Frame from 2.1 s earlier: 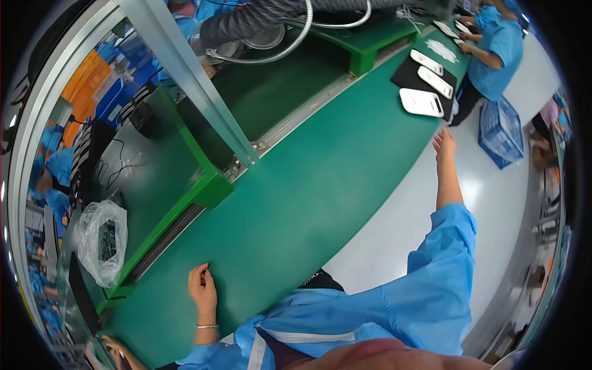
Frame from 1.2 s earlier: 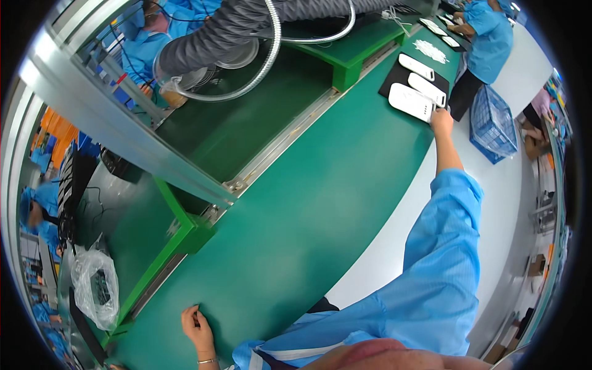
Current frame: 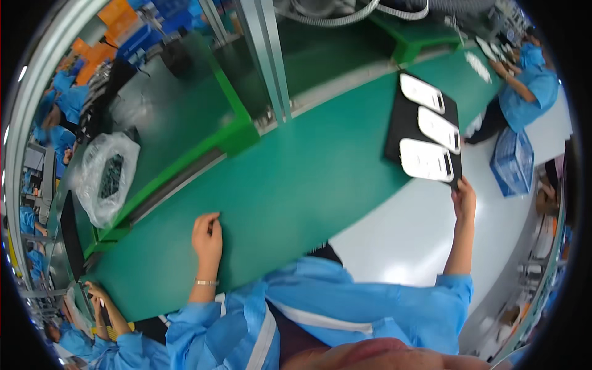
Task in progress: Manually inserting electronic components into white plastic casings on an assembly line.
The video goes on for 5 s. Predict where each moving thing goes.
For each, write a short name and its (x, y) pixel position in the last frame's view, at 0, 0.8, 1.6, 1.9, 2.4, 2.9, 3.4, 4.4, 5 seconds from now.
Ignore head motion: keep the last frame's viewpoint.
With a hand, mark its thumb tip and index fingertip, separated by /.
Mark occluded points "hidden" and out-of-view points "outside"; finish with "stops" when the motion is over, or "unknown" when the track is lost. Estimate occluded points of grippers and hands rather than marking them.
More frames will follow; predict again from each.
black foam mat: (421, 129) (316, 220) (242, 222) stops
white plastic casing: (426, 159) (370, 268) (286, 194) (289, 198) (258, 203) (241, 215) stops
white plastic casing: (438, 129) (324, 229) (221, 215) stops
white plastic casing: (422, 93) (268, 232) (203, 252) (194, 232) (188, 232) stops
left hand: (215, 222)/(216, 216) (244, 214)/(243, 202) (194, 250)/(185, 238) (186, 231)/(180, 220) (115, 178)/(113, 178) (128, 179)/(124, 170) (121, 183)/(118, 174) (187, 233)/(187, 227) (196, 233)/(193, 225)
right hand: (458, 179)/(457, 172) (404, 205)/(394, 191) (304, 177)/(301, 160) (301, 172)/(294, 154) (269, 169)/(262, 153) (137, 176)/(132, 176) (138, 167)/(133, 167) (268, 172)/(261, 166) (264, 175)/(256, 174)

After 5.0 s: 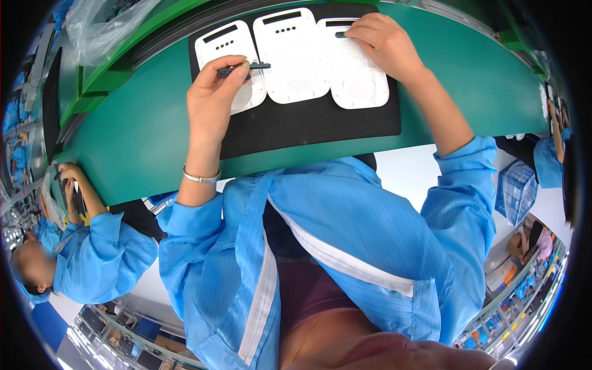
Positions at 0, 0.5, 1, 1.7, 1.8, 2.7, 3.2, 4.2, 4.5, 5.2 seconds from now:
black foam mat: (296, 85) (296, 85) (296, 85) (296, 85) (296, 85) (296, 85) (296, 85) (296, 85) (296, 85) (282, 114)
white plastic casing: (355, 65) (355, 65) (355, 65) (355, 65) (355, 65) (355, 65) (355, 65) (355, 65) (355, 65) (363, 102)
white plastic casing: (291, 55) (291, 55) (291, 55) (291, 55) (291, 55) (291, 55) (291, 55) (291, 55) (291, 55) (257, 90)
white plastic casing: (230, 67) (230, 67) (230, 67) (230, 67) (230, 67) (230, 67) (230, 67) (230, 67) (230, 67) (177, 120)
dark button strip: (346, 35) hidden hidden (349, 34) (349, 34) (349, 34) (349, 34) (349, 34) (349, 34) (326, 47)
dark button strip: (257, 66) (276, 58) (287, 27) hidden hidden hidden hidden (288, 26) (288, 26) (239, 49)
dark button strip: (229, 70) (247, 65) (224, 71) (221, 65) (222, 65) (220, 43) (219, 45) (219, 45) (219, 45) (170, 79)
left hand: (244, 71)/(242, 59) (262, 68)/(258, 44) (241, 71)/(224, 56) (235, 67)/(202, 15) (234, 66)/(204, 13) (225, 74)/(213, 52) (242, 67)/(224, 40) (292, 56)/(278, 26) (285, 59)/(273, 27) (191, 133)/(165, 119)
right hand: (360, 39)/(353, 33) (304, 52)/(296, 43) (301, 27)/(295, 18) (253, 53)/(242, 39) (249, 59)/(237, 45) (236, 38)/(229, 34) (246, 50)/(241, 34) (355, 49)/(352, 28) (361, 52)/(360, 29) (370, 67)/(356, 43)

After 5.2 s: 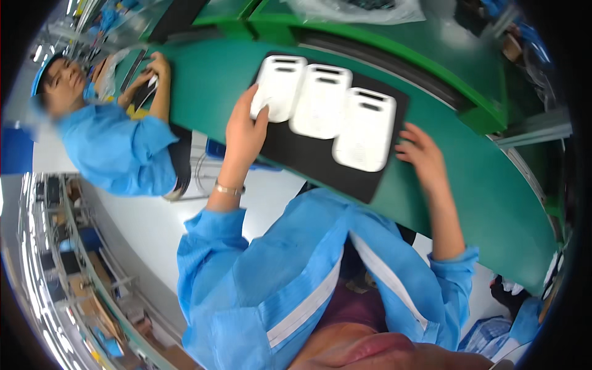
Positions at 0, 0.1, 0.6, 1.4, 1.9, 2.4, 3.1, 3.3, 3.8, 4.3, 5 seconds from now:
black foam mat: (326, 125) (327, 123) (184, 59) stops
white plastic casing: (364, 129) (391, 135) (487, 154) stops
white plastic casing: (321, 101) (348, 102) (433, 107) (433, 107) hidden hidden hidden hidden hidden hidden hidden
white plastic casing: (278, 88) (304, 84) (409, 82) (409, 82) hidden hidden hidden hidden hidden hidden hidden
dark button strip: (371, 106) (381, 107) (401, 112) (401, 112) hidden hidden hidden hidden hidden hidden hidden
dark button strip: (327, 80) (337, 77) (373, 80) (373, 80) hidden hidden hidden hidden hidden hidden hidden
dark button strip: (285, 69) (301, 64) (349, 59) (349, 59) hidden hidden hidden hidden hidden hidden hidden
left hand: (267, 110)/(259, 90) (312, 120)/(308, 97) (503, 202)/(517, 197) unknown
right hand: (402, 144)/(404, 126) (400, 151)/(400, 127) (427, 145)/(423, 133) (422, 142)/(417, 131) (420, 140)/(415, 128) (420, 141)/(415, 128) (421, 144)/(416, 132) (422, 141)/(417, 129) (417, 139)/(413, 126) (416, 137)/(412, 132) (426, 144)/(429, 114)

